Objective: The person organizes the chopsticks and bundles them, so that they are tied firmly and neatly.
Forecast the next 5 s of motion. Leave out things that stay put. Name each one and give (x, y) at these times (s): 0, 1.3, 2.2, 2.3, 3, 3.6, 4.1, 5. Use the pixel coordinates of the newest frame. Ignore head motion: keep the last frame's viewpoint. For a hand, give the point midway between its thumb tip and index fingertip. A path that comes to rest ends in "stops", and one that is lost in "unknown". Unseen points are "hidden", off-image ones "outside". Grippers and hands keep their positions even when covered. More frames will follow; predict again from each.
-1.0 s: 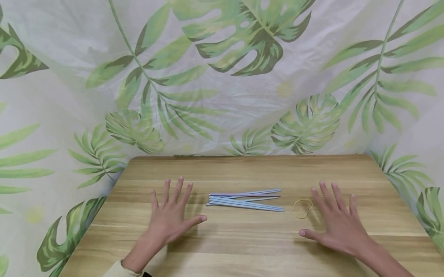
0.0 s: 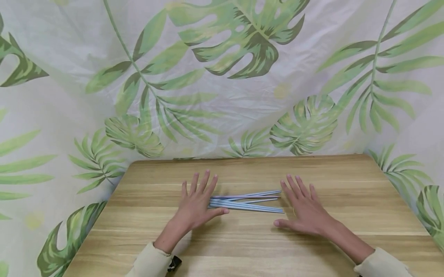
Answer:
left hand: (214, 191) (223, 193) (222, 200) (222, 200) (222, 205) stops
right hand: (269, 200) (254, 197) (255, 202) (255, 202) (255, 207) (257, 207) (257, 208) (258, 211)

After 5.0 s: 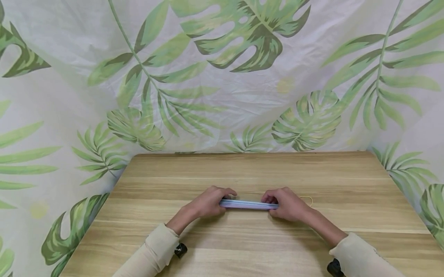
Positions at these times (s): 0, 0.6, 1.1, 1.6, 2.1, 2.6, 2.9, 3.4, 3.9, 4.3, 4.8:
bundle of pale blue chopsticks: (249, 204) (249, 205) (249, 206) (249, 198) (249, 198) (250, 197) (252, 191) stops
left hand: (222, 200) (223, 203) (223, 206) (224, 198) (224, 196) (228, 196) (228, 191) (229, 187) (229, 189) (230, 191) (233, 194)
right hand: (258, 206) (258, 206) (257, 208) (256, 201) (256, 199) (254, 197) (256, 192) (257, 188) (256, 189) stops

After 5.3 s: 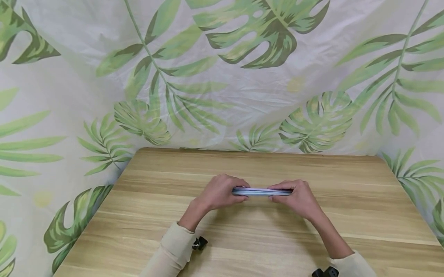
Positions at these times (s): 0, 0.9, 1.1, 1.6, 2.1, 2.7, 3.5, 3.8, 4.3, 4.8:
right hand: (260, 193) (263, 190) (264, 184) (259, 185) (264, 180) (264, 181) (271, 178) (271, 180) (272, 181) (276, 180)

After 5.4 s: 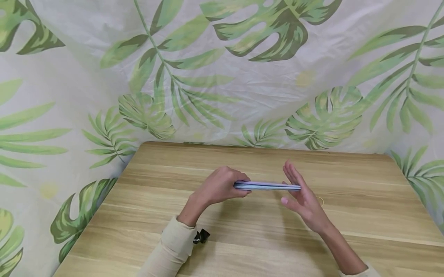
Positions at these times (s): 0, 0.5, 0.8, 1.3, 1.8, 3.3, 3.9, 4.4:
yellow rubber band: (321, 202) (321, 202) (321, 202) (321, 202) (318, 204) (315, 196) (315, 191) (305, 191)
right hand: (277, 179) (299, 179) (304, 185) (303, 194) (300, 196) (295, 187) (290, 182) (286, 188)

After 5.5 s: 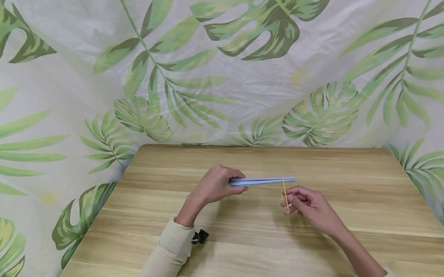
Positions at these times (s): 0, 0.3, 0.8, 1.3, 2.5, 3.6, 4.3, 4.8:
bundle of pale blue chopsticks: (258, 181) (257, 179) (256, 180) (257, 176) (263, 185) (265, 192) (260, 181) (256, 176)
yellow rubber band: (285, 195) (283, 195) (282, 197) (287, 194) (297, 197) (289, 204) (289, 194) (284, 194)
left hand: (237, 186) (237, 185) (237, 187) (238, 184) (241, 190) (242, 196) (241, 186) (237, 183)
right hand: (276, 195) (272, 203) (268, 198) (274, 192) (283, 185) (278, 199) (285, 194) (276, 201)

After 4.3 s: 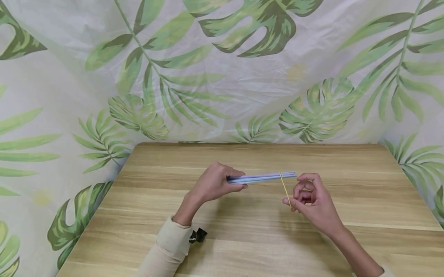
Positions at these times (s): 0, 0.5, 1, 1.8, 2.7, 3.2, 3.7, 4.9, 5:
bundle of pale blue chopsticks: (257, 178) (253, 174) (253, 174) (253, 173) (259, 178) (261, 180) (262, 185) stops
right hand: (282, 191) (273, 198) (266, 207) (270, 193) (274, 187) (281, 181) (279, 185) (278, 188) (276, 188)

